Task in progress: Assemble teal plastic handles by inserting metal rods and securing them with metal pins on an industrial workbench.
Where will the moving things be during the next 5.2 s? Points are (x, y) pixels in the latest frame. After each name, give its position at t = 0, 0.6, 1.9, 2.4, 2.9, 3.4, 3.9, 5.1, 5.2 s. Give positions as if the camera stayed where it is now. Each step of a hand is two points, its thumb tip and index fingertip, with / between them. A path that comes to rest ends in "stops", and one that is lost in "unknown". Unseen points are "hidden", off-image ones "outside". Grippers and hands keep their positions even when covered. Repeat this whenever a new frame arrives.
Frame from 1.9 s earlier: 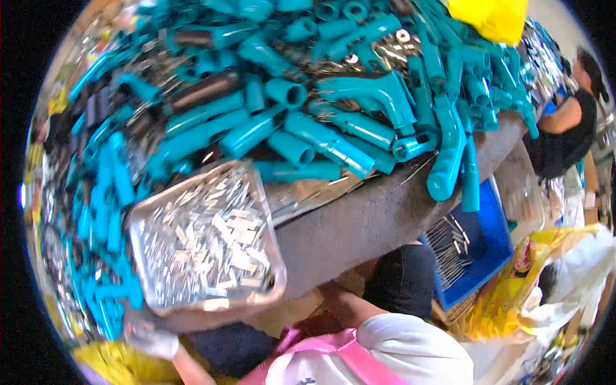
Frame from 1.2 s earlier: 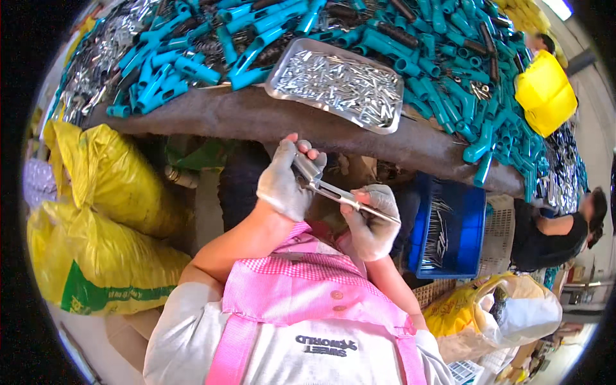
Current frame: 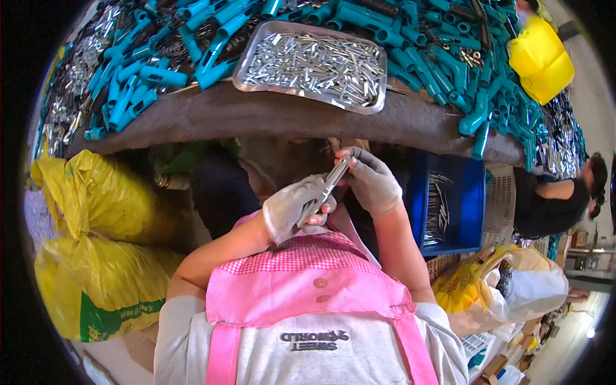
slotted metal tube: (324, 191) (332, 188) (340, 178) (325, 178) (330, 197) (337, 202) (336, 197) (250, 171) (250, 169)
thin metal rod with thick end: hidden hidden (427, 155) (385, 166) (371, 182) (373, 192) (372, 183) hidden hidden
left hand: (323, 179)/(342, 185) (334, 183)/(338, 177) (338, 173)/(346, 166) (318, 178)/(330, 173) (325, 197)/(339, 191) (334, 203)/(351, 198) (335, 194)/(351, 188) (247, 170)/(252, 156) (245, 170)/(249, 155)
right hand: (350, 160)/(338, 154) (388, 171)/(383, 164) (434, 175)/(428, 169) (405, 170)/(401, 162) (386, 184)/(382, 179) (375, 199)/(370, 191) (375, 183)/(370, 174) (363, 10)/(366, 5) (377, 12)/(381, 7)

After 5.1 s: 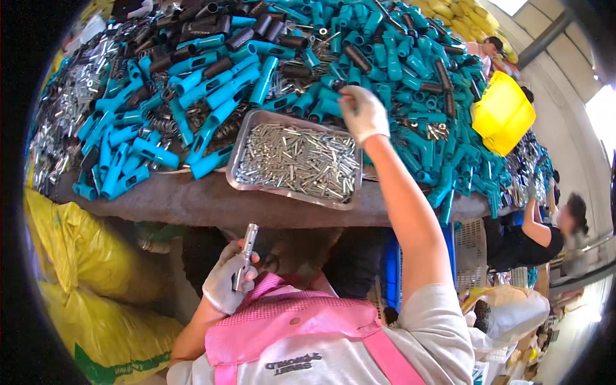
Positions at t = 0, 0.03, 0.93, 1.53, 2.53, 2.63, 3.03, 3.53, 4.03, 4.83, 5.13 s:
slotted metal tube: (245, 256) (245, 254) (288, 226) (252, 229) (302, 243) (305, 248) (293, 234) (307, 260) (282, 276) (307, 275) (301, 253)
teal slotted plastic sleeve: hidden hidden hidden hidden hidden hidden (396, 152) (361, 235) (319, 258) (297, 279) (295, 255)
left hand: (243, 255)/(246, 241) (241, 255)/(243, 240) (283, 221)/(288, 209) (246, 230)/(252, 214) (294, 252)/(293, 242) (298, 257)/(295, 240) (286, 235)/(289, 231) (302, 260)/(306, 254) (294, 255)/(301, 261) (295, 267)/(304, 270) (283, 254)/(291, 250)
right hand: (348, 99)/(351, 92) (361, 101)/(365, 94) (405, 109)/(417, 103) (325, 76)/(333, 70) (328, 237)/(317, 218) (324, 242)/(309, 223) (398, 170)/(407, 157) (374, 236)/(369, 225) (337, 236)/(327, 243) (310, 254)/(297, 250) (326, 215)/(319, 207)

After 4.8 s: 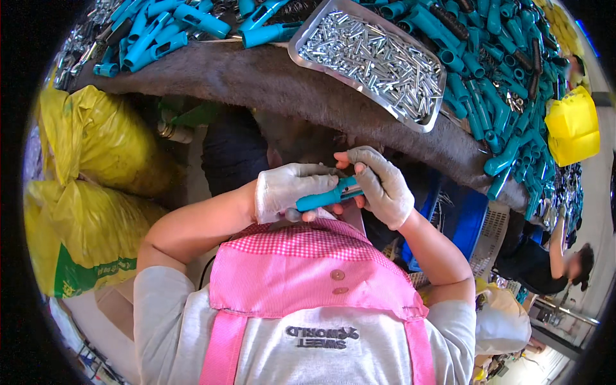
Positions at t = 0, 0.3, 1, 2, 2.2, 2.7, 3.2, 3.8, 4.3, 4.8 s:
slotted metal tube: (346, 193) (346, 164) (338, 128) hidden hidden (273, 177) (280, 180) (294, 178) (285, 177) (276, 176)
teal slotted plastic sleeve: (332, 194) (338, 165) (330, 134) (341, 138) (305, 124) (287, 107) (294, 110) (316, 112) (293, 107) (290, 102)
left hand: (335, 179)/(341, 186) (326, 159)/(334, 158) (312, 128)/(324, 144) (326, 182)/(322, 127) (303, 160)/(298, 119) (271, 102)/(298, 115) (279, 103)/(304, 113) (300, 105)/(322, 110) (289, 107)/(302, 107) (274, 96)/(306, 98)
right hand: (359, 167)/(343, 158) (391, 127)/(385, 116) (414, 105)/(411, 99) (343, 146)/(336, 130) (315, 138)/(317, 125) (348, 48)/(348, 44) (350, 48)/(355, 41) (325, 122)/(326, 113) (344, 64)/(350, 55) (340, 102)/(341, 93)

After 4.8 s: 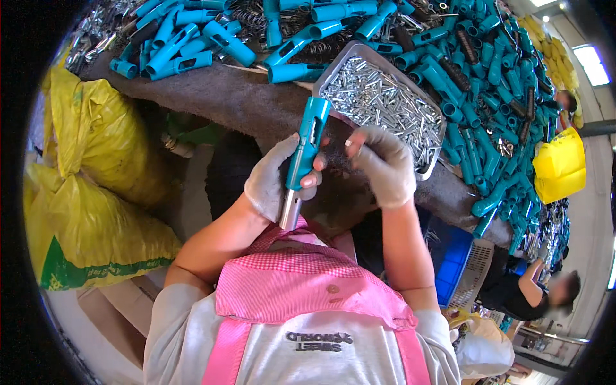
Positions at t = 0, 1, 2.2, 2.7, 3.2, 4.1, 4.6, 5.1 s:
slotted metal tube: (290, 210) (294, 210) (352, 159) (362, 181) (359, 186) hidden hidden hidden
teal slotted plastic sleeve: (308, 142) (310, 147) (353, 158) (362, 178) (349, 183) (325, 170) (308, 127) (283, 102)
black grip sleeve: (402, 38) (402, 38) (409, 156) (420, 188) (397, 191) (341, 160) (320, 112) (294, 85)
left hand: (295, 136)/(323, 140) (293, 139)/(318, 149) (344, 176)/(335, 147) (347, 192)/(348, 162) (341, 197)/(348, 163) (337, 183)/(329, 148) (326, 136)/(309, 107) (304, 105)/(286, 80)
right hand: (353, 147)/(354, 139) (304, 227)/(302, 197) (407, 174)/(418, 134) (406, 196)/(417, 165) (393, 192)/(391, 176) (400, 73)/(404, 69) (390, 72)/(398, 73) (391, 61)/(390, 53)

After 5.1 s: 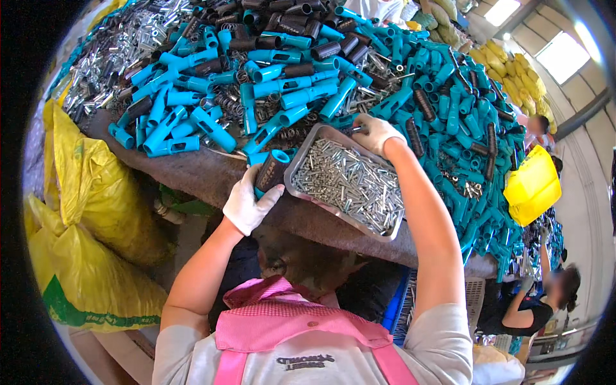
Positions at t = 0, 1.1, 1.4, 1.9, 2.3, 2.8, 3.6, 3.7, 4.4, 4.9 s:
teal slotted plastic sleeve: (264, 185) (263, 187) (264, 189) (264, 190) (271, 192) (301, 253) (289, 275) (281, 292) hidden hidden
black grip sleeve: (271, 171) (270, 174) (271, 175) (271, 176) (279, 179) (315, 245) (306, 271) (298, 290) (292, 304) (298, 318)
teal pistol-shaped handle: hidden hidden hidden hidden hidden hidden (377, 275) (367, 289) (338, 307) (353, 304)
dark coil spring: hidden hidden hidden hidden hidden (346, 234) (339, 271) (329, 290) hidden hidden
left hand: (281, 188)/(265, 165) (280, 190)/(266, 169) (282, 192)/(265, 169) (282, 190)/(267, 169) (288, 198)/(272, 171) (316, 259)/(314, 227) (299, 284)/(302, 263) (293, 307)/(295, 285) (285, 320)/(286, 301) (289, 337)/(300, 328)
right hand: (357, 134)/(357, 126) (375, 143)/(374, 126) (393, 101)/(398, 95) (369, 133)/(370, 125) (394, 125)/(393, 122) (364, 201)/(362, 190) (376, 291)/(376, 274) (364, 307)/(364, 289) (335, 326)/(332, 320) (350, 318)/(347, 315)

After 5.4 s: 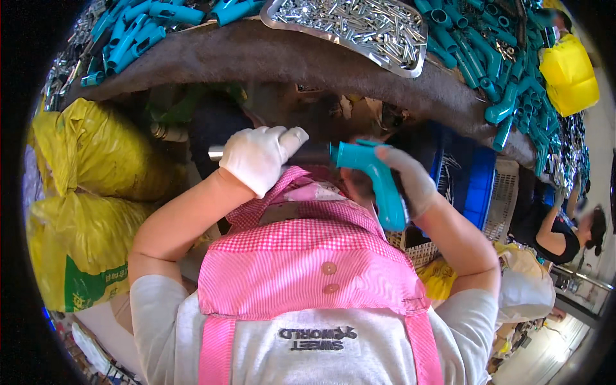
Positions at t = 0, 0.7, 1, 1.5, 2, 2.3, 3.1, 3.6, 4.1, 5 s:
slotted metal tube: (218, 153) hidden hidden hidden hidden hidden (215, 100) (299, 26) (323, 34) (334, 46)
teal slotted plastic sleeve: hidden hidden hidden hidden hidden hidden hidden (308, 72) (311, 64) (325, 70)
black grip sleeve: (310, 153) (309, 190) (316, 207) (293, 147) (307, 163) (302, 157) (325, 132) (322, 122) (304, 94) hidden
teal pistol-shaped handle: (375, 173) (374, 189) (381, 168) (368, 134) (369, 152) (362, 148) (375, 145) (347, 172) (298, 114) hidden
left hand: (288, 152)/(297, 136) (304, 211)/(314, 187) (304, 234)/(318, 225) (294, 168)/(295, 140) (306, 179)/(309, 150) (306, 177)/(308, 143) (297, 120)/(308, 111) (293, 45)/(316, 34) (318, 50)/(315, 38) (330, 60)/(324, 45)
right hand: (377, 146)/(352, 155) (382, 213)/(363, 197) (380, 181)/(371, 177) (405, 154)/(387, 107) (433, 92)/(406, 73) (425, 108)/(407, 83) (365, 153)/(359, 124) (442, 62)/(439, 53) (436, 71)/(435, 63) (506, 51)/(507, 47)

